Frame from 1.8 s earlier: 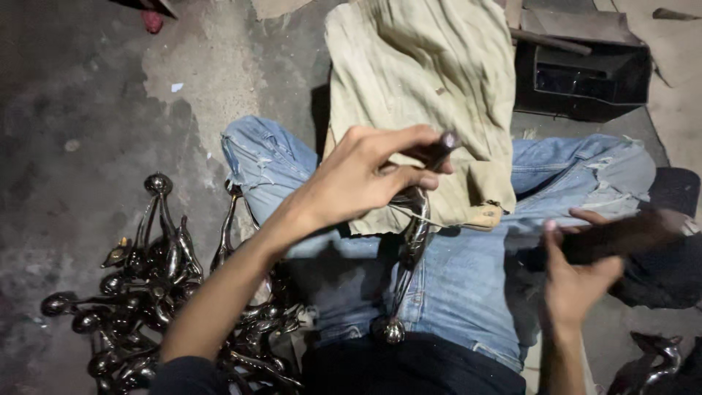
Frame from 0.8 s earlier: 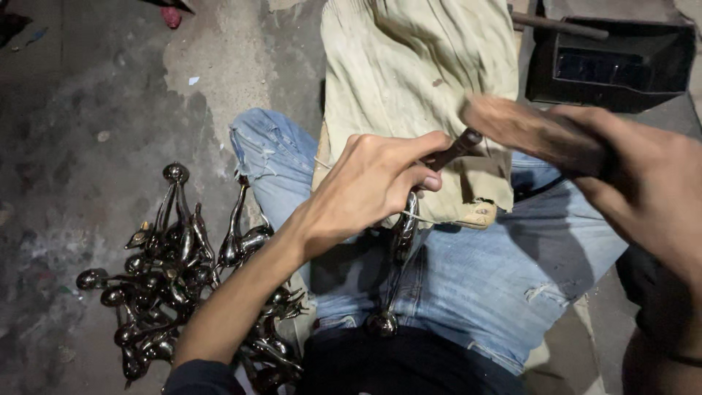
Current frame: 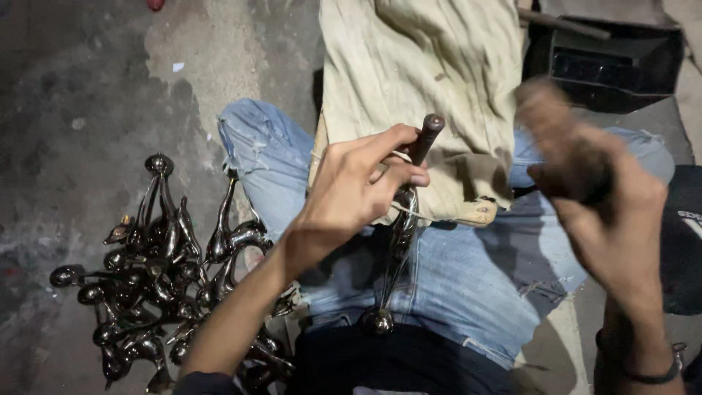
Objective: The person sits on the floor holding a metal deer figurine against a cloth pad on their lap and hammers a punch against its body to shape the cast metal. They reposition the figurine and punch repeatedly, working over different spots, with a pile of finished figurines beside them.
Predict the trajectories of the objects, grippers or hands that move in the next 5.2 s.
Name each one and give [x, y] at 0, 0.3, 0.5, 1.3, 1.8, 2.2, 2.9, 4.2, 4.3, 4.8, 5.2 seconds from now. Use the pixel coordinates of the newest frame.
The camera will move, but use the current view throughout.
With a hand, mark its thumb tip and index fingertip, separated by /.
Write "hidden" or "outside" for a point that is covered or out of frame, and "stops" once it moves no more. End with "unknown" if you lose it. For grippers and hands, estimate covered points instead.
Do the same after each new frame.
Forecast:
dark metal punch: [426, 139] [423, 141] [426, 146] [452, 139] [454, 153] [346, 94] [422, 104] [379, 95] [361, 88] [319, 136] [323, 147]
wooden mallet stick: [565, 145] [629, 94] [616, 74] [635, 89] [617, 93] [664, 193] [595, 75] [586, 45] [614, 64] [603, 146] [596, 144]
left hand: [401, 164]/[424, 142] [414, 165]/[411, 143] [422, 165]/[415, 142] [429, 161]/[447, 130] [430, 175]/[440, 153] [378, 119]/[372, 95] [419, 139]/[426, 114] [400, 123]/[396, 104] [386, 118]/[377, 96] [345, 150]/[334, 130] [351, 166]/[339, 147]
right hand: [555, 190]/[579, 136] [558, 151]/[586, 67] [581, 134]/[539, 68] [564, 146]/[568, 68] [565, 174]/[538, 80] [597, 194]/[640, 173] [585, 140]/[607, 64] [572, 115]/[594, 30] [571, 128]/[619, 60] [568, 169]/[599, 158] [563, 169]/[595, 155]

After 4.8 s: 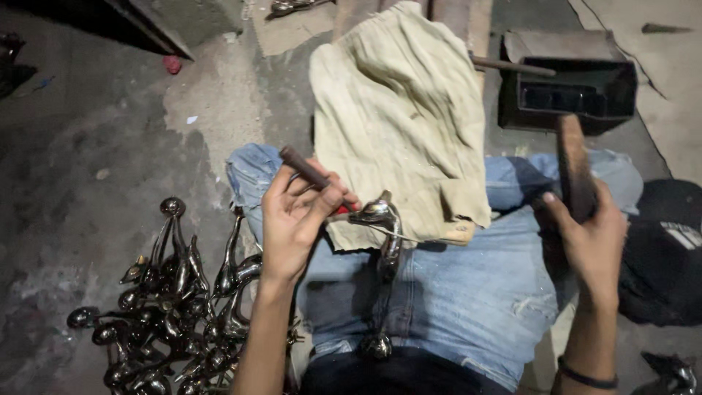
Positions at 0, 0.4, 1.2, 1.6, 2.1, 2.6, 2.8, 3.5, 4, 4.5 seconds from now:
dark metal punch: [314, 177] [318, 186] [310, 191] [311, 191] [297, 193] [327, 168] [348, 163] [367, 159] [357, 228] [386, 152]
wooden mallet stick: [575, 170] [568, 169] [566, 171] [563, 171] [563, 170] [563, 168] [566, 167] [566, 167] [564, 167] [606, 132]
left hand: [337, 188]/[327, 171] [342, 201]/[332, 185] [337, 203]/[325, 188] [340, 205]/[328, 189] [330, 207]/[322, 190] [354, 189]/[340, 168] [370, 189]/[361, 163] [388, 189]/[380, 162] [379, 262]/[383, 246] [391, 178]/[391, 159]
right hand: [546, 193]/[574, 181] [542, 193]/[571, 179] [542, 197]/[569, 186] [540, 196]/[568, 180] [539, 195]/[568, 179] [539, 191]/[570, 174] [540, 191]/[572, 175] [544, 192]/[573, 179] [541, 191]/[573, 174] [561, 159]/[582, 153]

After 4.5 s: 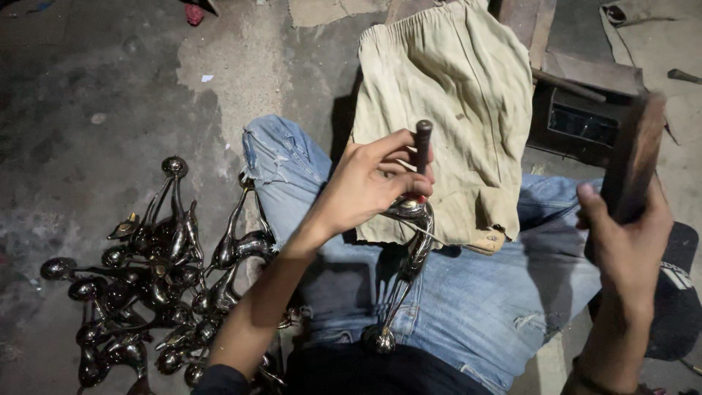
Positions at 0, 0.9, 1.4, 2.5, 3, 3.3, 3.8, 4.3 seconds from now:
dark metal punch: [422, 151] [443, 154] stops
wooden mallet stick: [630, 170] [515, 127] [540, 120] [507, 130] [538, 98] [540, 116] [523, 133] [514, 135]
left hand: [423, 178]/[426, 160] [425, 175]/[443, 146] [423, 176]/[438, 151] [424, 180]/[439, 152] [425, 180]/[440, 162] [427, 180]/[442, 164] [427, 180]/[444, 167] [429, 175]/[452, 161]
right hand: [581, 188]/[601, 185] [558, 176]/[538, 103] [561, 164]/[548, 97] [564, 167]/[550, 105] [548, 174]/[529, 91] [556, 172]/[535, 102] [552, 168]/[530, 100] [557, 176]/[535, 105]

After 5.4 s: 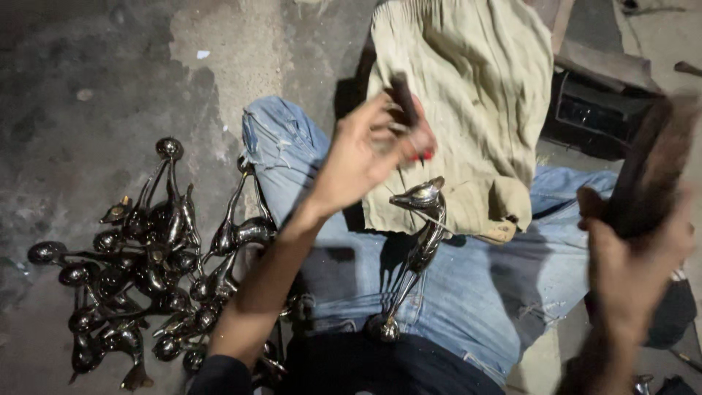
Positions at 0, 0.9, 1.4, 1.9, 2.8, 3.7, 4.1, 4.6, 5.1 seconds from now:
dark metal punch: [408, 108] [424, 131] [429, 128] [427, 124] [428, 122] [430, 122] [431, 124] [430, 130] [430, 129]
wooden mallet stick: [649, 170] [499, 75] [504, 66] [502, 35] [495, 54] [496, 43] [498, 69] [498, 60] [481, 87]
left hand: [424, 137]/[425, 118] [422, 159]/[430, 135] [425, 159]/[434, 135] [421, 156]/[429, 136] [433, 156]/[432, 129] [434, 153]/[434, 133] [437, 155]/[433, 141] stops
right hand: [586, 208]/[626, 181] [552, 117]/[532, 44] [520, 106]/[504, 23] [534, 106]/[507, 25] [540, 115]/[508, 48] [519, 115]/[498, 30] [506, 113]/[489, 39] [533, 113]/[501, 48] [527, 120]/[489, 55]

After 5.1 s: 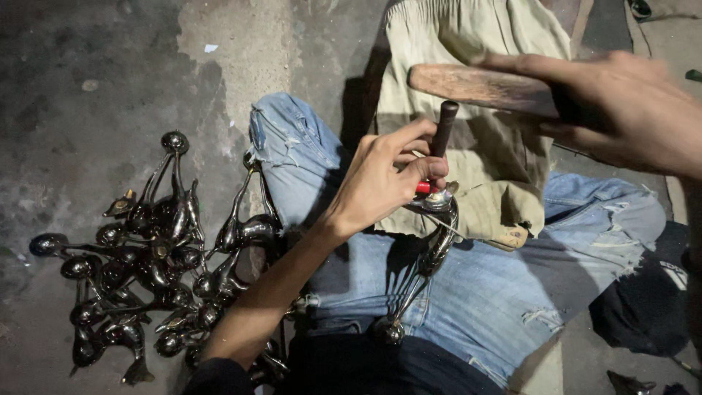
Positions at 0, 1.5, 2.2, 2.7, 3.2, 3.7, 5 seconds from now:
dark metal punch: [442, 133] [487, 159] [496, 174] [484, 170] [471, 162] [468, 158] [478, 175]
wooden mallet stick: [494, 91] [626, 230] [576, 177] [570, 196] [627, 136] [572, 156] [590, 179]
left hand: [450, 161]/[448, 142] [455, 176]/[489, 148] [465, 187]/[502, 162] [458, 180]/[493, 172] [441, 167]/[474, 155] [438, 163]/[471, 153] [446, 185]/[472, 174]
right hand: [540, 126]/[504, 59] [563, 233]/[593, 220] [590, 221]/[619, 158] [574, 239]/[595, 177] [599, 190]/[612, 129] [566, 204]/[592, 119] [571, 221]/[593, 165]

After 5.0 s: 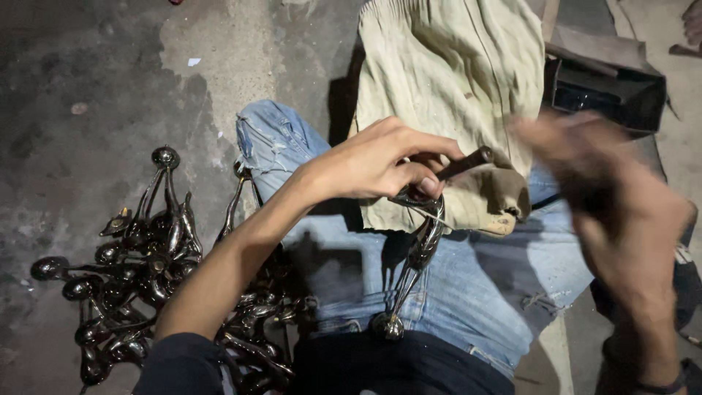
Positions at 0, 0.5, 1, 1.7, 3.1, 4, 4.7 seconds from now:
shiny metal deer figurine: [421, 248] [421, 248] [421, 248] [421, 248] [397, 239] [422, 243] [433, 239]
dark metal punch: [463, 165] [457, 166] [450, 169] [315, 152] [307, 159] [342, 179] [355, 176]
wooden mallet stick: [570, 159] [527, 172] [643, 191] [530, 219] [544, 239] stops
left hand: [432, 177]/[457, 164] [428, 181]/[447, 170] [418, 176]/[449, 171] [334, 164]/[323, 147] [333, 168]/[324, 170] [376, 222]/[366, 166] [381, 221]/[362, 176]
right hand: [559, 203]/[574, 145] [561, 208]/[558, 155] [564, 197]/[597, 173] [525, 234]/[564, 206] [406, 262]/[420, 214] [446, 271]/[444, 219] [424, 277]/[425, 239]

